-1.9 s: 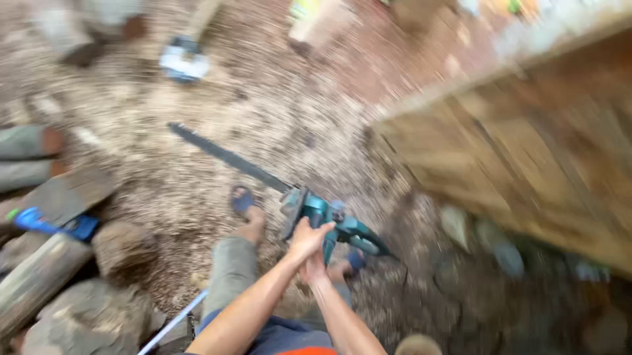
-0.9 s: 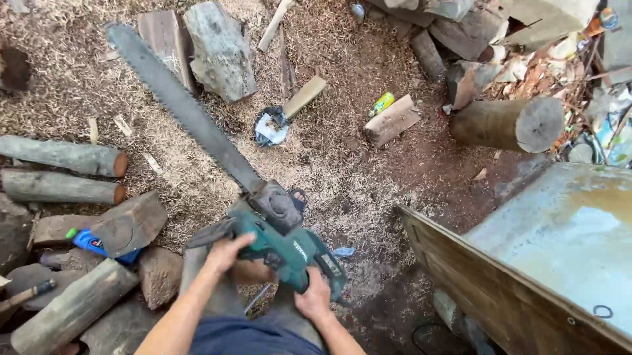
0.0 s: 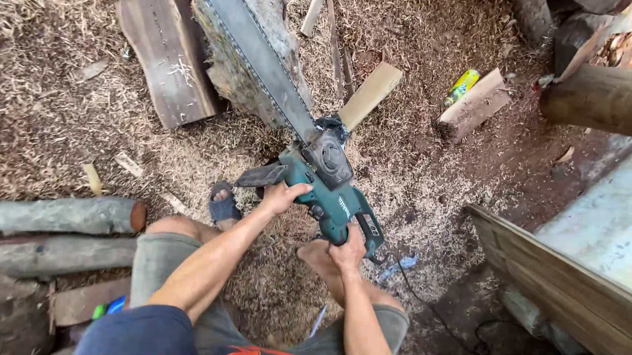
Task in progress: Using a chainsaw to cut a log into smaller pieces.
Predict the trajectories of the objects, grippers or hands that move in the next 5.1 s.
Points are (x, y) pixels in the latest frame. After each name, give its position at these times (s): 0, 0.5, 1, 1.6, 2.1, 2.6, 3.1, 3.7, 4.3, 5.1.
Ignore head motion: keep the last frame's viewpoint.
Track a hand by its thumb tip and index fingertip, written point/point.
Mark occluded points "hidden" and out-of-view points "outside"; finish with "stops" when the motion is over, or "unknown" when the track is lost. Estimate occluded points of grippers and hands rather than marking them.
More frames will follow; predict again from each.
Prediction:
teal electric chainsaw: (318, 170) (320, 154) (311, 164) (349, 189) (349, 166) (333, 149) (321, 152) (317, 153) (312, 154) (317, 151)
left hand: (309, 189)/(305, 183) (321, 182)/(310, 168) (317, 192)/(291, 170) (383, 213)/(342, 189) (371, 180)/(337, 183) (351, 164)/(313, 169) (337, 161)/(303, 161) (335, 165)/(300, 167) (331, 162)/(298, 170) (329, 158)/(294, 158)
right hand: (334, 238)/(345, 225) (340, 223)/(351, 212) (339, 248)/(350, 230) (373, 282)/(386, 264) (379, 254)/(388, 237) (366, 234)/(374, 220) (348, 224)/(355, 208) (347, 227)/(355, 220) stops

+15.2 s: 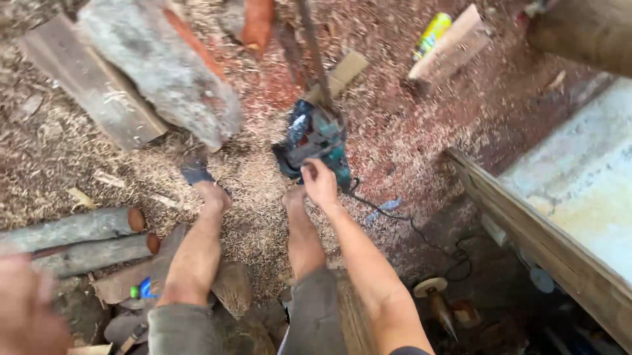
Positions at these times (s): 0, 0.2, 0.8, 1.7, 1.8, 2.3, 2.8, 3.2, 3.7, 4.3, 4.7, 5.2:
teal electric chainsaw: (318, 138) (337, 141) stops
thick grey-barked log: (163, 67) (163, 67) (114, 94) (117, 129) (104, 131) (189, 139) (227, 146) (196, 131) (184, 85) (221, 75) stops
right hand: (301, 169)/(304, 160) (238, 121)/(258, 94) (79, 201)/(102, 137) (161, 144)/(186, 108) (183, 154)/(195, 119) (248, 130)/(240, 139) (248, 128)/(260, 122) (249, 110)/(249, 94) (242, 96)/(264, 79) (305, 237)/(316, 225) (276, 260)/(291, 242) (278, 252)/(291, 239)

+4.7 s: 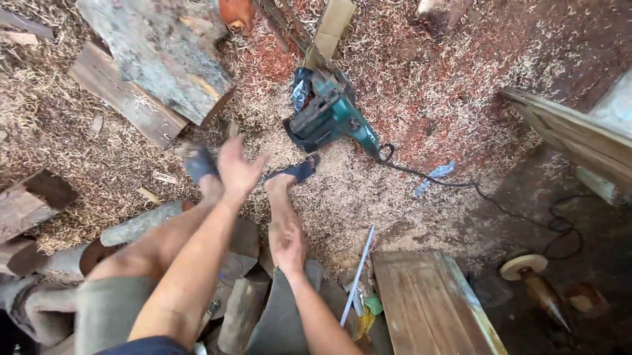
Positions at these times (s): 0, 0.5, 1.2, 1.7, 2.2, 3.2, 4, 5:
teal electric chainsaw: (328, 101) (328, 101) (332, 111) (257, 149) (250, 137) (256, 141) (259, 148) (258, 149)
left hand: (267, 153)/(242, 133) (336, 159)/(319, 139) (351, 121)/(324, 112) (260, 167)/(246, 175) (250, 159)/(236, 165) (255, 160)/(240, 169) (258, 159)/(242, 168) (247, 178)/(240, 175)
right hand: (278, 234)/(291, 215) (280, 226)/(294, 213) (312, 228)/(342, 219) (291, 214)/(311, 190) (286, 203)/(301, 188) (289, 205)/(303, 191) (296, 209)/(301, 197) (295, 216)/(300, 201)

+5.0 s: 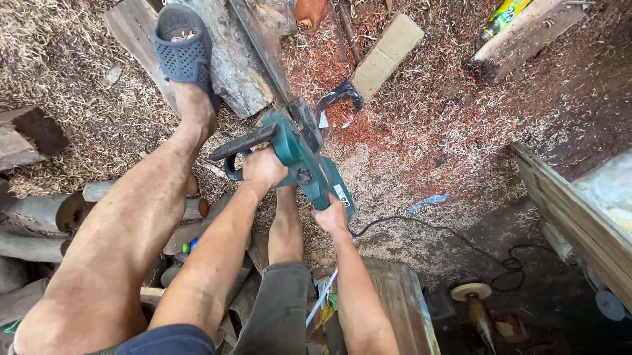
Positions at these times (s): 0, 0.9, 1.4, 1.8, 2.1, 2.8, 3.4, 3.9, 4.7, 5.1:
teal electric chainsaw: (294, 136) (295, 137) (295, 138) (295, 136) (294, 136) (296, 138) (287, 143) (292, 147) stops
right hand: (315, 211)/(322, 198) (314, 215)/(321, 202) (314, 217)/(320, 206) (314, 218)/(320, 206) (314, 219)/(321, 206) (315, 219)/(322, 207) (306, 220)/(314, 202) (310, 218)/(316, 203) (306, 222)/(313, 207) (306, 224)/(313, 211)

